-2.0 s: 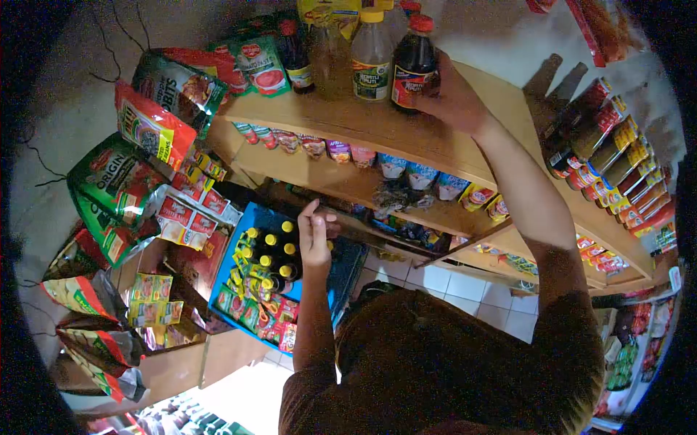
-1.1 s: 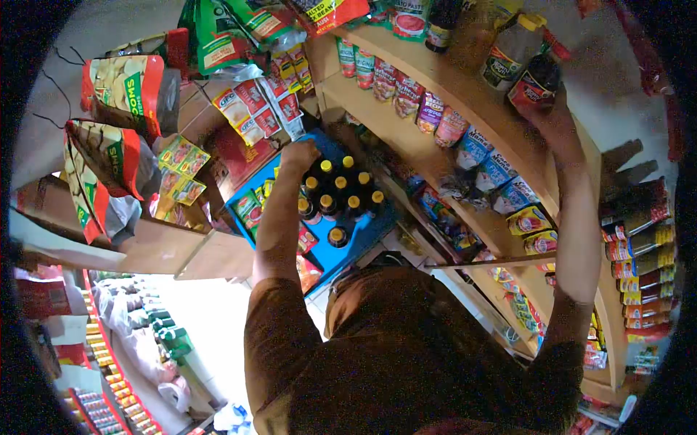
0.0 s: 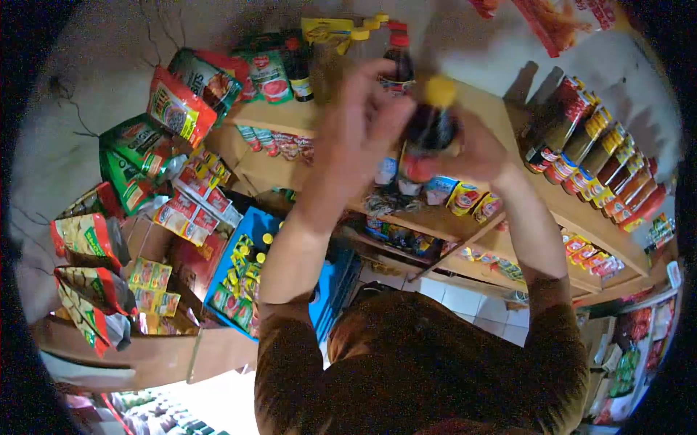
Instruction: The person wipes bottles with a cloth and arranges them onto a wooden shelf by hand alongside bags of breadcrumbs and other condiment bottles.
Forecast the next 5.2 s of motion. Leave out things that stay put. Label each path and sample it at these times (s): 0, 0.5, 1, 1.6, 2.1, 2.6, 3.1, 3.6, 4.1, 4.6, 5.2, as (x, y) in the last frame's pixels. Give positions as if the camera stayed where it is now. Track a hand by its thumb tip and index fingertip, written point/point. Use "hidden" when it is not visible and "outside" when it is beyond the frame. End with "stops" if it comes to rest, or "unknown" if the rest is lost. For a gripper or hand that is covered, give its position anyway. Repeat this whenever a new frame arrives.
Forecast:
red-capped soy sauce bottle: (399, 63) (399, 63) (399, 63) (399, 63) (398, 75) stops
yellow-capped soy sauce bottle: (428, 133) (430, 70) (416, 60) (415, 57) (414, 56) (414, 56) (414, 56) (414, 56) (407, 58) (407, 59) hidden
left hand: (403, 108)/(384, 80) (369, 92)/(341, 74) (375, 98)/(349, 81) (372, 97)/(346, 83) (362, 102)/(338, 87) (364, 101)/(343, 87) (365, 100)/(345, 87) (368, 100)/(342, 87) (381, 101)/(350, 83) (374, 103)/(346, 86) (283, 212)/(268, 205)
right hand: (421, 168)/(421, 101) (419, 86)/(423, 53) (411, 90)/(412, 64) (408, 89)/(407, 63) (404, 113)/(401, 84) (393, 111)/(397, 80) (388, 103)/(393, 75) (419, 91)/(418, 71) (415, 88)/(417, 72) (417, 92)/(419, 78) (420, 77)/(421, 59)

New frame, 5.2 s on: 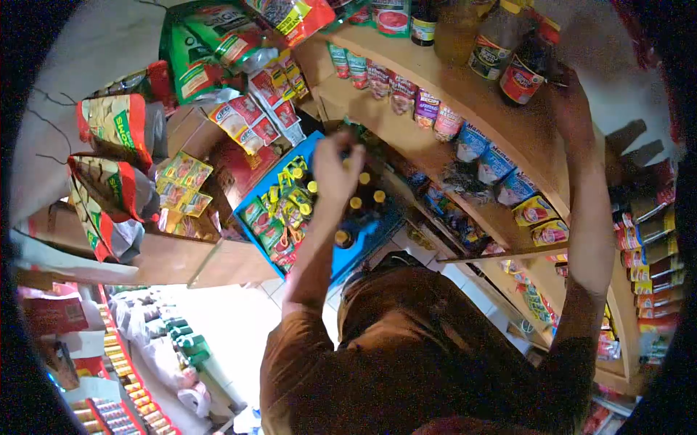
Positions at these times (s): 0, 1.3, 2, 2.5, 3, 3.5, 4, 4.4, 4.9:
yellow-capped soy sauce bottle: hidden (479, 216) (564, 96) (559, 95) stops
left hand: (359, 150)/(345, 137) (494, 212)/(503, 172) (458, 182)/(453, 158) (468, 184)/(465, 164) (542, 139)/(538, 115) (539, 136)/(534, 140) (518, 153)/(520, 129) (409, 193)/(420, 172) (293, 195)/(279, 189)
right hand: (550, 78)/(554, 60) (475, 257)/(476, 186) (556, 113)/(566, 78) (549, 116)/(563, 79) (550, 123)/(566, 80) (549, 124)/(563, 84) (548, 124)/(560, 89) (546, 120)/(564, 85) (558, 116)/(573, 85)

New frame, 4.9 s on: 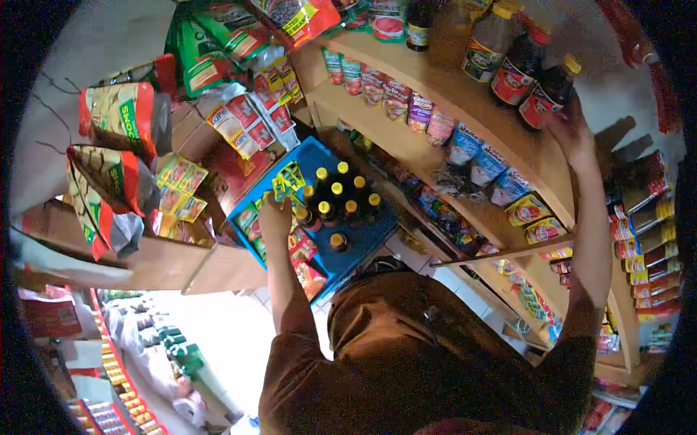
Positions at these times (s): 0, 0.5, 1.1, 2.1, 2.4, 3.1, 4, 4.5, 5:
yellow-capped soy sauce bottle: hidden (303, 216) (307, 201) (300, 191) (426, 157) (594, 133) (565, 87) (561, 79) hidden
left hand: (288, 199)/(275, 193) (312, 215)/(297, 206) (316, 196)/(306, 189) (281, 179)/(270, 185) (366, 109)/(370, 109) (530, 100)/(528, 82) (526, 113)/(519, 102) (525, 113)/(517, 104) (452, 160)/(450, 158)
right hand: (548, 115)/(562, 85) (556, 111)/(574, 84) (553, 114)/(571, 83) (576, 105)/(586, 84) (605, 126)/(614, 90) (580, 146)/(595, 126) (557, 111)/(564, 85) (553, 106)/(563, 75) (583, 134)/(587, 110)

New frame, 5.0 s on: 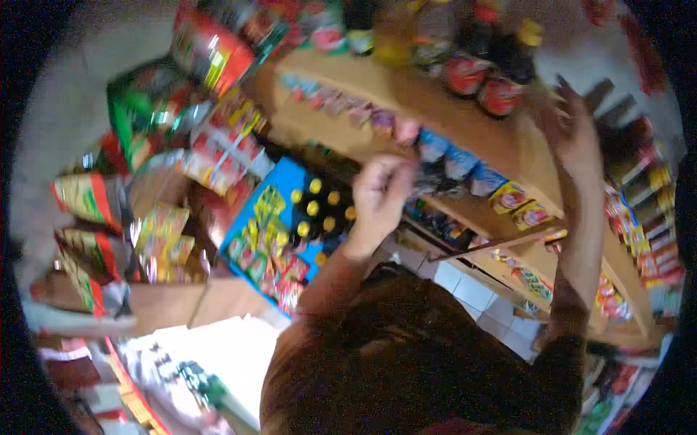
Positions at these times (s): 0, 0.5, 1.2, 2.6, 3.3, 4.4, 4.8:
yellow-capped soy sauce bottle: hidden (295, 204) (279, 191) (542, 103) (538, 105) (551, 106) (549, 102)
yellow-capped soy sauce bottle: hidden hidden hidden hidden (297, 176) (583, 142) (566, 102)
left hand: (407, 171)/(405, 169) (298, 199)/(287, 189) (249, 187)/(251, 177) (341, 161)/(333, 149) (291, 164)/(283, 165) (511, 158)/(501, 112) (529, 140)/(521, 101)
right hand: (554, 112)/(556, 83) (571, 159)/(578, 143) (562, 176)/(567, 164) (534, 125)/(556, 84) (548, 114)/(570, 88) (572, 155)/(597, 138) (558, 114)/(566, 90)

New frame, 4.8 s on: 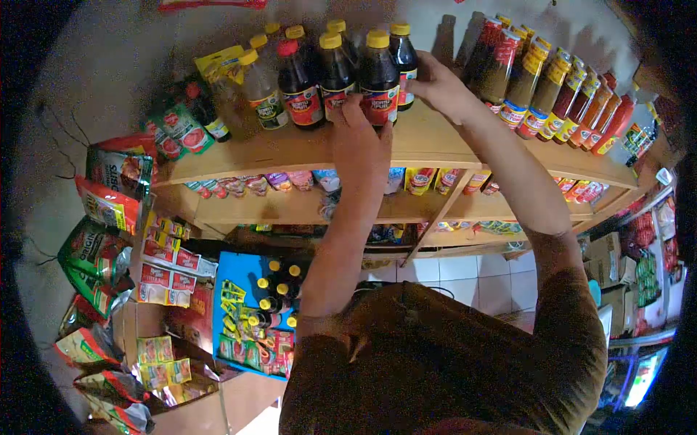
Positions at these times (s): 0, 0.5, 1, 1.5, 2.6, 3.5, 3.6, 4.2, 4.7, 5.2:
yellow-capped soy sauce bottle: (403, 67) (392, 55) (387, 51) (389, 50) (385, 46) hidden hidden hidden hidden (379, 40)
yellow-capped soy sauce bottle: hidden hidden hidden hidden hidden (282, 268) (282, 268) (280, 264) (237, 257) (330, 209)
left hand: (385, 124)/(356, 99) (386, 124)/(356, 97) (388, 122)/(356, 96) (345, 122)/(313, 106) (349, 119)/(325, 100) (257, 282)/(248, 275) (251, 283)/(244, 276) (280, 262)/(272, 256) (231, 251)/(224, 244) (321, 204)/(307, 179)
right hand: (402, 83)/(402, 56) (394, 77)/(387, 52) (392, 71)/(382, 46) (393, 81)/(399, 53) (399, 69)/(399, 59) (440, 111)/(443, 83) (438, 112)/(442, 84) (438, 114)/(441, 88) (440, 113)/(439, 88) (390, 238)/(374, 166)

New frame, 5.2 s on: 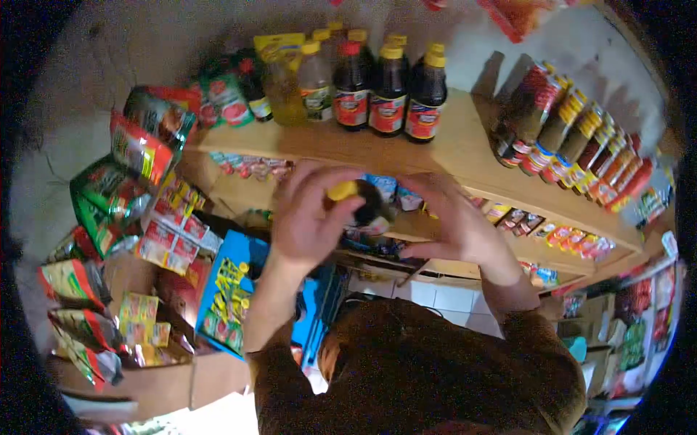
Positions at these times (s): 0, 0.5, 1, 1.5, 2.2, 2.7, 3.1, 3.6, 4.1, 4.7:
yellow-capped soy sauce bottle: (365, 207) (489, 129) (458, 71) (412, 49) (375, 43) stops
left hand: (358, 200)/(352, 173) (408, 134)/(395, 96) (364, 123)/(356, 105) (361, 123)/(355, 106) (364, 124)/(365, 113) (363, 123)/(368, 117) (362, 123)/(366, 117) (354, 123)/(360, 116) (355, 124)/(363, 118) (361, 122)/(361, 115)
right hand: (411, 248)/(412, 177) (472, 141)/(505, 114) (444, 76)/(457, 67) (418, 55)/(408, 61) (406, 50)/(394, 58) (406, 52)/(395, 60) (410, 49)/(398, 57) (440, 47)/(419, 54) (441, 48)/(415, 56) (480, 44)/(454, 50)

